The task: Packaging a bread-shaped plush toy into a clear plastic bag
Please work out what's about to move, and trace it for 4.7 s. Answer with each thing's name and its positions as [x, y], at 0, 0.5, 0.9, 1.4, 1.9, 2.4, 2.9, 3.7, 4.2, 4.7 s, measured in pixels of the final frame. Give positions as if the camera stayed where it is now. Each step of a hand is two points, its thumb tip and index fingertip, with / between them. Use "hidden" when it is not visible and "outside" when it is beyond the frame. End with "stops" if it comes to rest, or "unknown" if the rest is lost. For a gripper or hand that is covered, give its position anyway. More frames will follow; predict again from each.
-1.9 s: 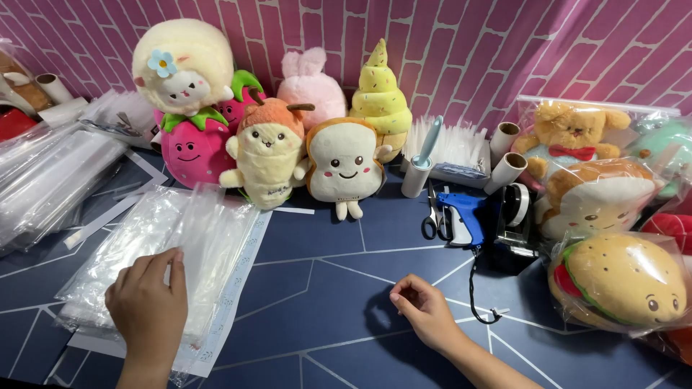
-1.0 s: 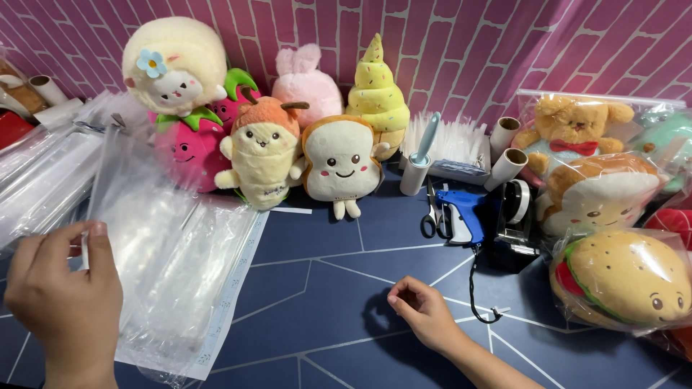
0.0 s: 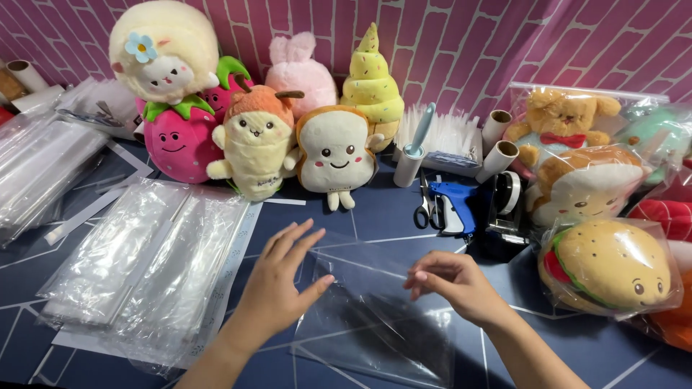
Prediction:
bread-shaped plush toy: [335, 150] [335, 150] [335, 150] [335, 150] [333, 150] [340, 168] [356, 182] [354, 211] [376, 220] [385, 225]
clear plastic zip bag: [375, 308] [371, 325] [362, 314] [360, 303] [360, 303] [360, 309] [362, 315] [359, 316] [357, 316] [367, 319]
left hand: [331, 278]/[321, 232] [315, 263]/[320, 265] [327, 249]/[324, 248] [321, 248]/[323, 249] [327, 257]/[327, 255] [327, 258]/[325, 260] [330, 256]/[329, 258] [328, 257]/[325, 260] [326, 254]/[323, 257] [318, 261]/[313, 275]
right hand: [416, 276]/[413, 279] [470, 281]/[460, 279] [410, 257]/[408, 256] [370, 187]/[385, 177] [341, 176]/[368, 160] [358, 191]/[375, 173] [373, 210]/[388, 195] [370, 233]/[403, 201] [396, 238]/[410, 206] [410, 227]/[406, 232]

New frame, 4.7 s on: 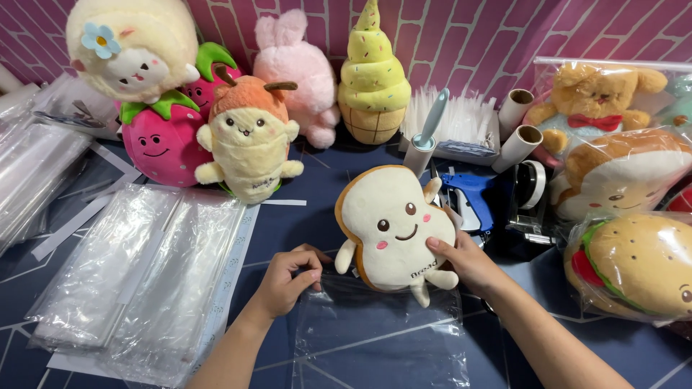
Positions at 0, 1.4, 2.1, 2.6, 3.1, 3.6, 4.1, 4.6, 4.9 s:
bread-shaped plush toy: [395, 230] [395, 281] [385, 345] [391, 278] [393, 243] [382, 250] [384, 264] [378, 272] [377, 276]
clear plastic zip bag: [378, 333] [388, 337] [377, 348] [351, 300] [355, 245] [353, 282] [368, 295] stops
left hand: [323, 271]/[318, 286] [332, 267]/[337, 272] [336, 266]/[344, 275] [257, 238]/[262, 224] [360, 294]/[357, 274] [360, 250]/[356, 222] [345, 253]/[339, 227] [344, 281]/[337, 247] [343, 279]/[334, 254]
right hand: [422, 230]/[417, 234] [430, 270]/[407, 241] [414, 322]/[385, 300] [431, 273]/[422, 245] [428, 269]/[440, 243] [437, 275]/[433, 255] [465, 251]/[464, 256] [434, 242]/[440, 248] [436, 250]/[452, 257]

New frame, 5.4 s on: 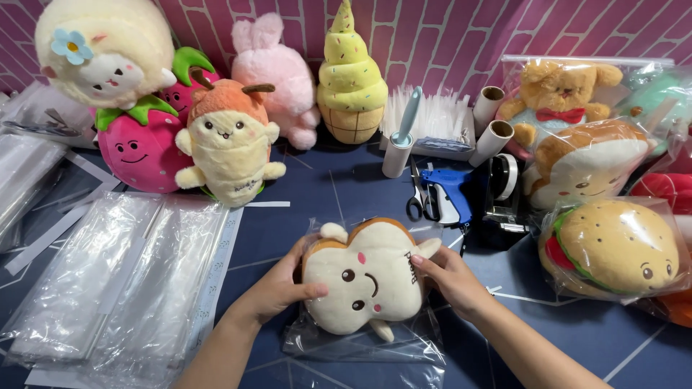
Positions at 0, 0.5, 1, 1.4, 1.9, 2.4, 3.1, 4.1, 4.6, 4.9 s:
bread-shaped plush toy: [362, 279] [365, 288] [372, 281] [370, 279] [365, 306] [357, 314] [373, 316] [374, 322] [371, 327] [370, 338]
clear plastic zip bag: [363, 297] [365, 298] [372, 281] [370, 281] [363, 296] [366, 294] [375, 289] [387, 283] [376, 305] [374, 314]
left hand: [326, 288]/[328, 232] [335, 256]/[320, 223] [346, 323]/[320, 229] [344, 321]/[322, 232] [344, 315]/[327, 237] [320, 281]/[325, 258] [340, 260]/[340, 250] [346, 305]/[349, 240] [345, 293]/[347, 240] [350, 303]/[355, 251]
right hand: [414, 257]/[406, 254] [415, 243]/[410, 244] [431, 256]/[418, 221] [417, 261]/[424, 251] [417, 248]/[409, 235] [425, 271]/[422, 244] [433, 280]/[431, 215] [492, 229]/[474, 197] [460, 286]/[430, 277] [426, 359]/[402, 291]

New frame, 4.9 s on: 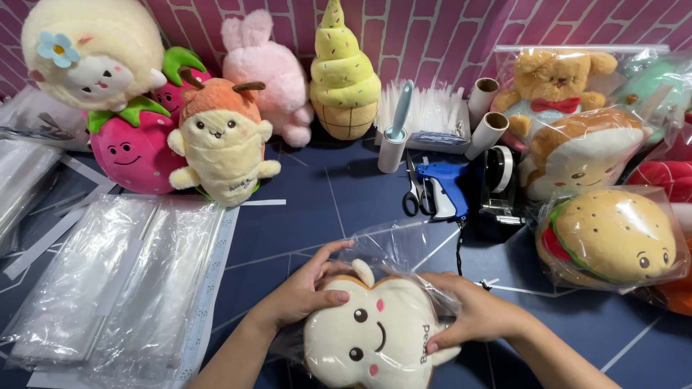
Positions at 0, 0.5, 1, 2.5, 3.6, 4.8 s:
bread-shaped plush toy: [370, 332] [368, 337] [380, 274] [397, 269] [389, 298] [398, 290]
clear plastic zip bag: [373, 308] [377, 319] [401, 281] [418, 282] [411, 303] [411, 303]
left hand: [349, 297]/[353, 245] [350, 280]/[354, 246] [305, 236]/[308, 227] [335, 290]/[338, 245] [342, 259]/[324, 234] [330, 259]/[324, 234]
right hand: [426, 351]/[401, 284] [427, 350]/[422, 326] [471, 312]/[443, 270] [438, 318]/[444, 273] [416, 275]/[415, 260] [443, 258]/[425, 242]

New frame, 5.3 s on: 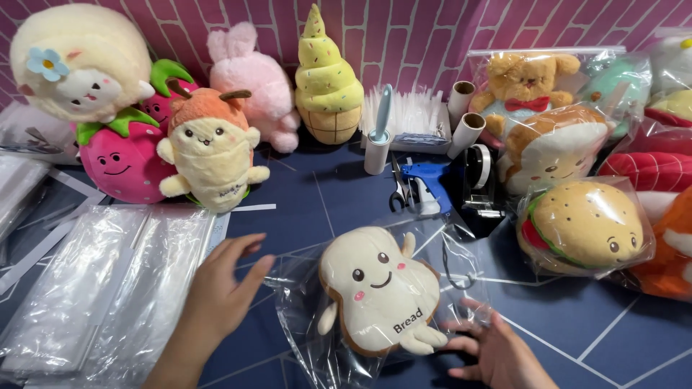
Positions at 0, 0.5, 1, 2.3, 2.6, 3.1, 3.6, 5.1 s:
bread-shaped plush toy: [379, 291] [385, 280] [374, 286] [381, 288] [394, 277] [376, 282] [375, 283] [376, 289]
clear plastic zip bag: [378, 297] [392, 266] [387, 257] [382, 250] [394, 245] [383, 245] [383, 249] [388, 252]
left hand: [269, 259]/[264, 238] [357, 260]/[354, 227] [352, 266]/[345, 217] [319, 235]/[326, 221] [295, 218]/[306, 204] [272, 191]/[292, 187] [253, 191]/[280, 187] [266, 203]/[259, 201]
right hand: [493, 313]/[461, 302] [442, 259]/[430, 246] [439, 229]/[452, 202] [447, 223]/[445, 208] [471, 200]/[455, 195] [507, 179]/[499, 184] [507, 172]/[489, 175] [521, 181]/[508, 182]

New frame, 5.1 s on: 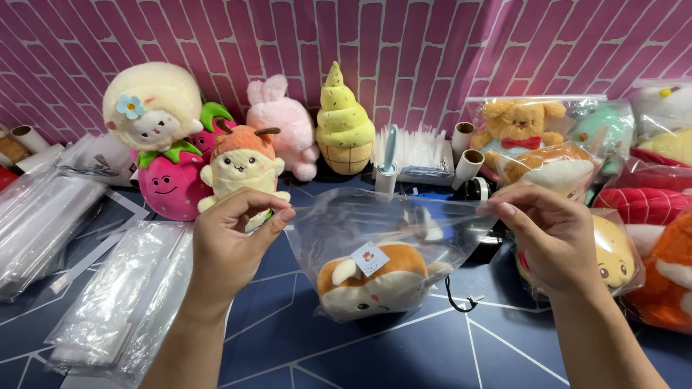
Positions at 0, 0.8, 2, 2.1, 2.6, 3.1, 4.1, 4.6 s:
bread-shaped plush toy: [374, 281] [381, 291] [370, 302] [370, 301] [367, 300] [367, 293] [368, 292] [365, 279]
clear plastic zip bag: [384, 251] [388, 278] [378, 275] [377, 275] [373, 276] [377, 256] [378, 271] [373, 254]
left hand: [291, 212]/[285, 211] [295, 271]/[285, 266] [265, 225]/[266, 221] [207, 209]/[246, 218] [261, 233]/[241, 219] [305, 261]/[306, 266] [285, 243]/[295, 242] [271, 227]/[265, 226]
right hand: [500, 204]/[490, 204] [509, 229]/[515, 226] [507, 230]/[507, 225] [506, 230]/[505, 227] [498, 231]/[508, 202] [443, 253]/[444, 250] [485, 221]/[473, 224] [489, 218]/[511, 207]

